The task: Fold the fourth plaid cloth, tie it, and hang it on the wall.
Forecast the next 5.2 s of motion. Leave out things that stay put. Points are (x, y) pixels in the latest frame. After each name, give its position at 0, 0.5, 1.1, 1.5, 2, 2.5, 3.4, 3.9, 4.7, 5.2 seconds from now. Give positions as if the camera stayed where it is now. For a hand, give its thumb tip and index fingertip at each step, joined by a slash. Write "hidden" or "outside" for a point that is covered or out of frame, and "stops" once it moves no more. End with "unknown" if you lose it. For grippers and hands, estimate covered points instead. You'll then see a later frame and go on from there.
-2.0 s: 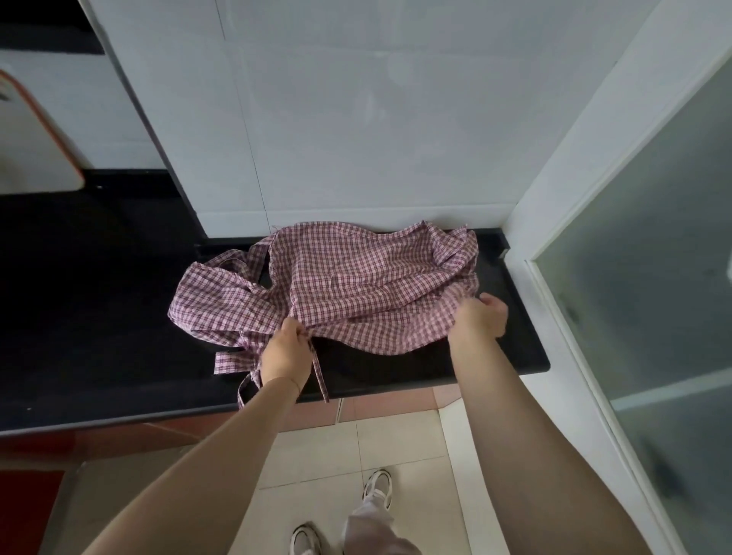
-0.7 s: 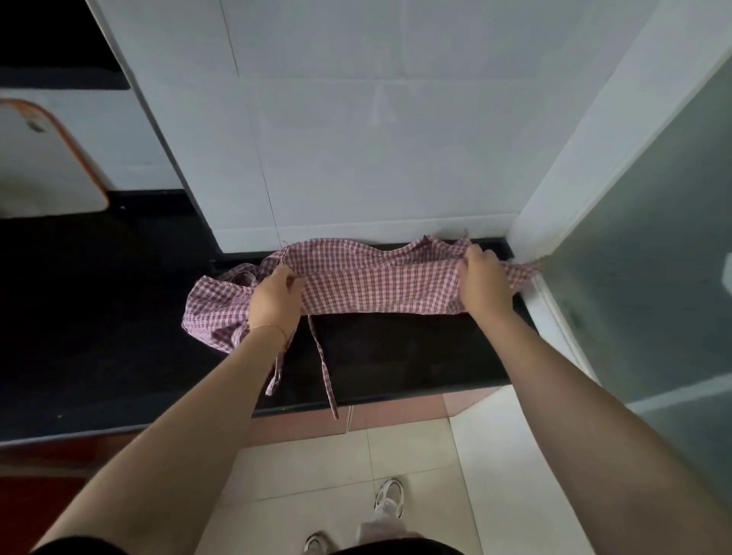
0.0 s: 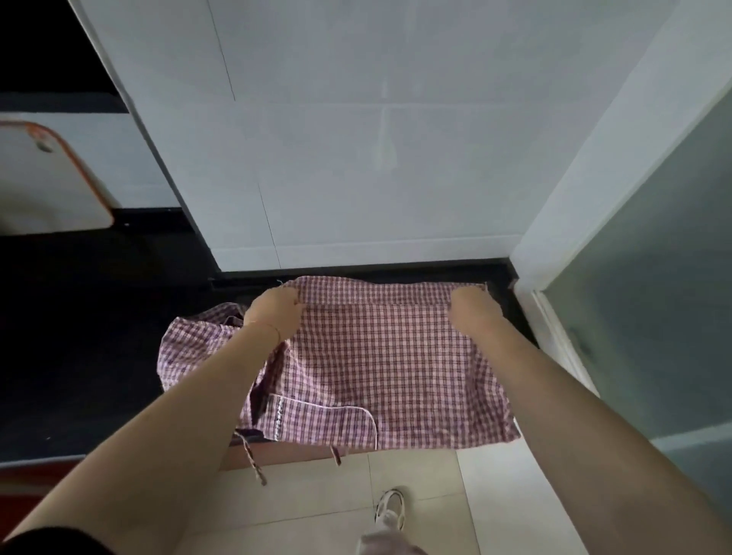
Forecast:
pink plaid apron: (343, 360) (351, 346) (355, 346) (353, 341) (353, 355) (350, 349) (358, 350) (356, 346) (335, 335) (345, 327)
left hand: (296, 303)/(292, 315) (315, 289)/(314, 288) (317, 290)/(312, 283) (317, 289)/(310, 284) (344, 301)/(339, 304) (332, 295)/(333, 292) (373, 293)/(370, 280) (362, 284)/(359, 287) (413, 305)/(401, 286) (427, 321)/(410, 307)
right hand: (454, 307)/(458, 315) (444, 292)/(450, 291) (458, 314)/(461, 297) (461, 289)/(468, 294) (434, 298)/(439, 301) (433, 286)/(435, 282) (454, 289)/(461, 298) (470, 280)/(471, 279) (457, 280)/(466, 283) (458, 316)/(483, 320)

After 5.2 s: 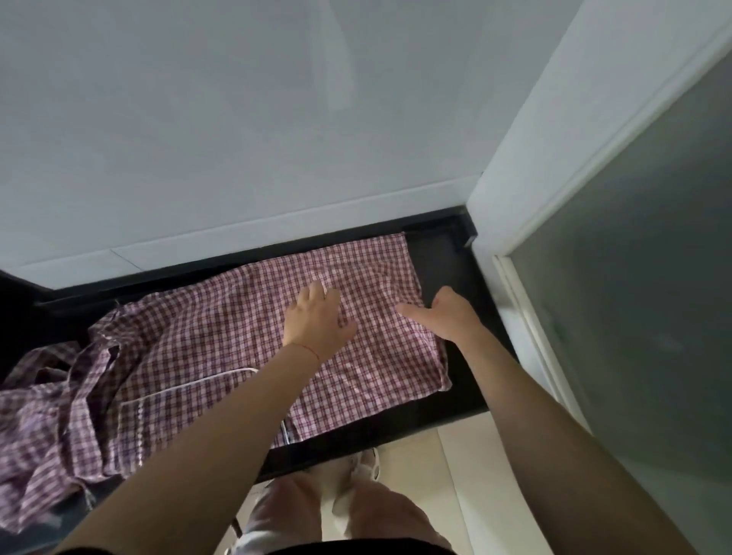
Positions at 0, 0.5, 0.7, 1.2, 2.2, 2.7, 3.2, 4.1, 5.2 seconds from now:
pink plaid apron: (242, 349) (235, 356) (238, 358) (233, 353) (237, 354) (236, 354) (232, 354) (247, 358) (296, 355)
left hand: (356, 320)/(334, 301) (402, 409)/(387, 389) (379, 375)/(382, 366) (346, 342)/(341, 348) (335, 341)/(339, 333) (342, 339)/(338, 346) (365, 374)/(354, 362) (351, 319)/(340, 292) (380, 221)/(377, 218)
right hand: (396, 308)/(434, 300) (433, 354)/(440, 355) (429, 325)/(435, 336) (427, 340)/(431, 347) (405, 337)/(435, 325) (422, 317)/(427, 324) (433, 310)/(426, 312) (441, 334)/(455, 340) (402, 264)/(404, 265)

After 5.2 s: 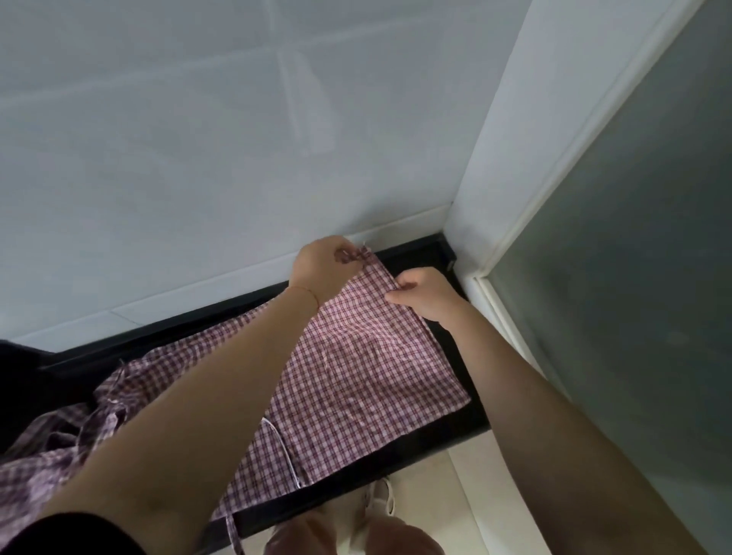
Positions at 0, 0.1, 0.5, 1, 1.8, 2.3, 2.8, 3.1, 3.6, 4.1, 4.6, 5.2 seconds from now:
pink plaid apron: (292, 395) (289, 397) (273, 408) (250, 422) (262, 399) (258, 410) (236, 385) (243, 389) (266, 396) (261, 395) (207, 431) (222, 419)
left hand: (360, 259)/(357, 257) (362, 264)/(353, 265) (353, 254)/(342, 273) (339, 253)/(330, 257) (252, 327)/(253, 340) (255, 320)/(256, 322) (319, 340)/(314, 319) (348, 358)/(331, 311) (218, 368)/(210, 349) (76, 425)/(70, 412) (18, 463)/(28, 472) outside
right hand: (385, 297)/(388, 297) (384, 298)/(396, 303) (356, 259)/(357, 252) (335, 248)/(337, 245) (396, 240)/(395, 241) (409, 288)/(414, 296) (391, 282)/(390, 269) (358, 342)/(373, 292) (326, 344)/(325, 313) (135, 417)/(183, 364) (146, 394)/(143, 378) (165, 433)/(174, 437)

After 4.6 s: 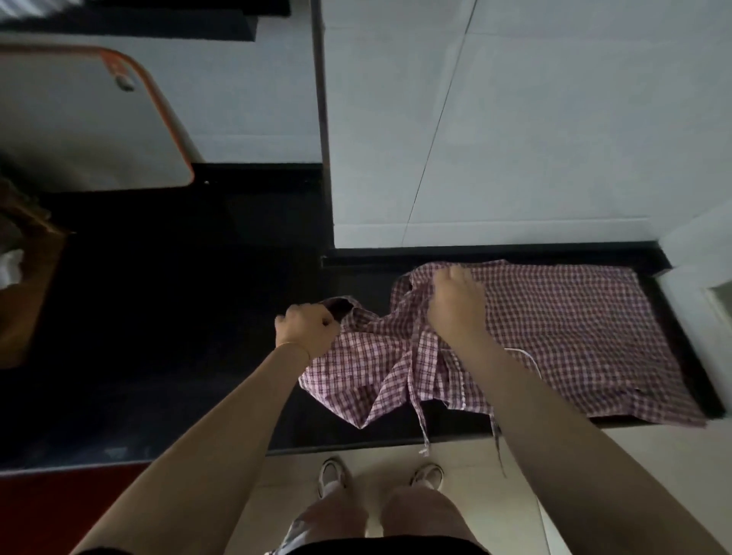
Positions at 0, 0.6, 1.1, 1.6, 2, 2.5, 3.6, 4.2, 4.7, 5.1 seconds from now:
pink plaid apron: (503, 338) (506, 333) (494, 335) (500, 327) (486, 330) (494, 332) (511, 320) (507, 312) (489, 330) (486, 331)
left hand: (331, 321)/(330, 330) (309, 319)/(295, 317) (359, 325)/(352, 305) (313, 306)/(308, 313) (363, 316)/(354, 306) (314, 306)/(312, 322) (391, 306)/(382, 310) (417, 332)/(391, 340) (357, 393)/(359, 367) (391, 348)/(368, 343)
right hand: (436, 298)/(436, 285) (433, 335)/(436, 340) (392, 317)/(386, 318) (415, 300)/(409, 297) (372, 281)/(376, 286) (412, 302)/(420, 275) (440, 326)/(450, 313) (421, 283)/(415, 284) (409, 361)/(422, 364) (425, 320)/(420, 322)

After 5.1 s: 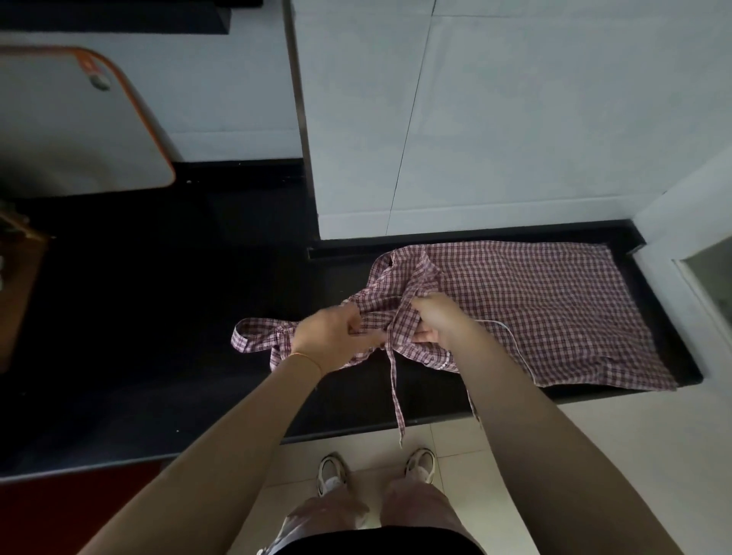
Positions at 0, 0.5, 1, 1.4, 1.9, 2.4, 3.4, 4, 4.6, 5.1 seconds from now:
pink plaid apron: (471, 309) (483, 305) (483, 307) (463, 307) (450, 310) (463, 309) (448, 319) (447, 320) (465, 321) (473, 323)
left hand: (379, 331)/(357, 328) (326, 275)/(335, 276) (357, 336)/(350, 318) (244, 276)/(248, 282) (336, 347)/(329, 372) (288, 300)/(300, 294) (325, 310)/(330, 305) (343, 349)/(341, 314) (299, 329)/(292, 332) (345, 325)/(341, 330)
right hand: (412, 303)/(407, 306) (418, 299)/(415, 301) (414, 274)/(398, 275) (377, 261)/(367, 260) (355, 339)/(371, 320) (404, 319)/(405, 315) (376, 365)/(390, 360) (385, 358)/(402, 304) (408, 343)/(441, 297) (419, 294)/(419, 277)

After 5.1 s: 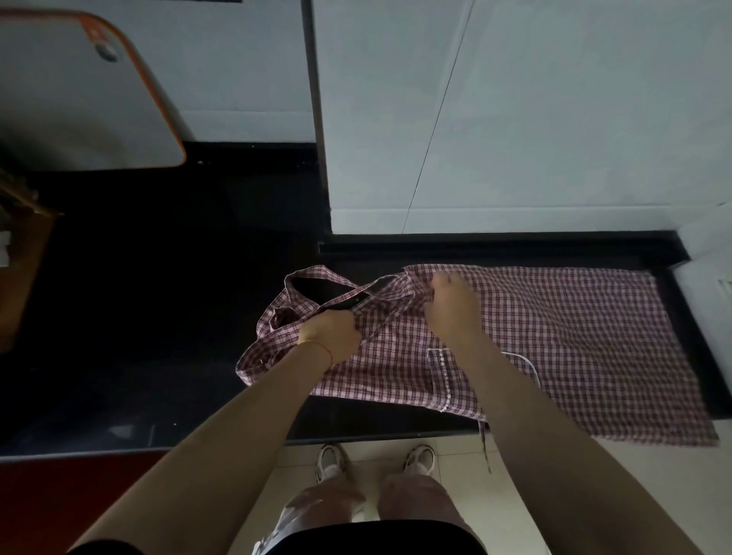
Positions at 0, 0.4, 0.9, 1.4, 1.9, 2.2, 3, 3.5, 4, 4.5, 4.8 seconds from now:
pink plaid apron: (489, 338) (460, 335) (467, 333) (471, 342) (471, 333) (465, 336) (470, 340) (467, 334) (464, 335) (460, 352) (462, 353)
left hand: (351, 329)/(348, 333) (371, 335)/(363, 333) (368, 308)/(360, 324) (422, 283)/(401, 284) (413, 280)/(414, 278) (386, 299)/(381, 301) (416, 285)/(405, 293) (405, 271)/(405, 286) (394, 272)/(397, 255) (421, 276)/(405, 277) (424, 285)/(409, 270)
right hand: (433, 301)/(435, 282) (436, 268)/(437, 263) (441, 250)/(441, 251) (441, 323)/(426, 322) (447, 284)/(444, 267) (458, 288)/(458, 278) (442, 310)/(438, 311) (439, 272)/(444, 283) (469, 267)/(473, 262) (489, 282)/(491, 276) (504, 276)/(511, 275)

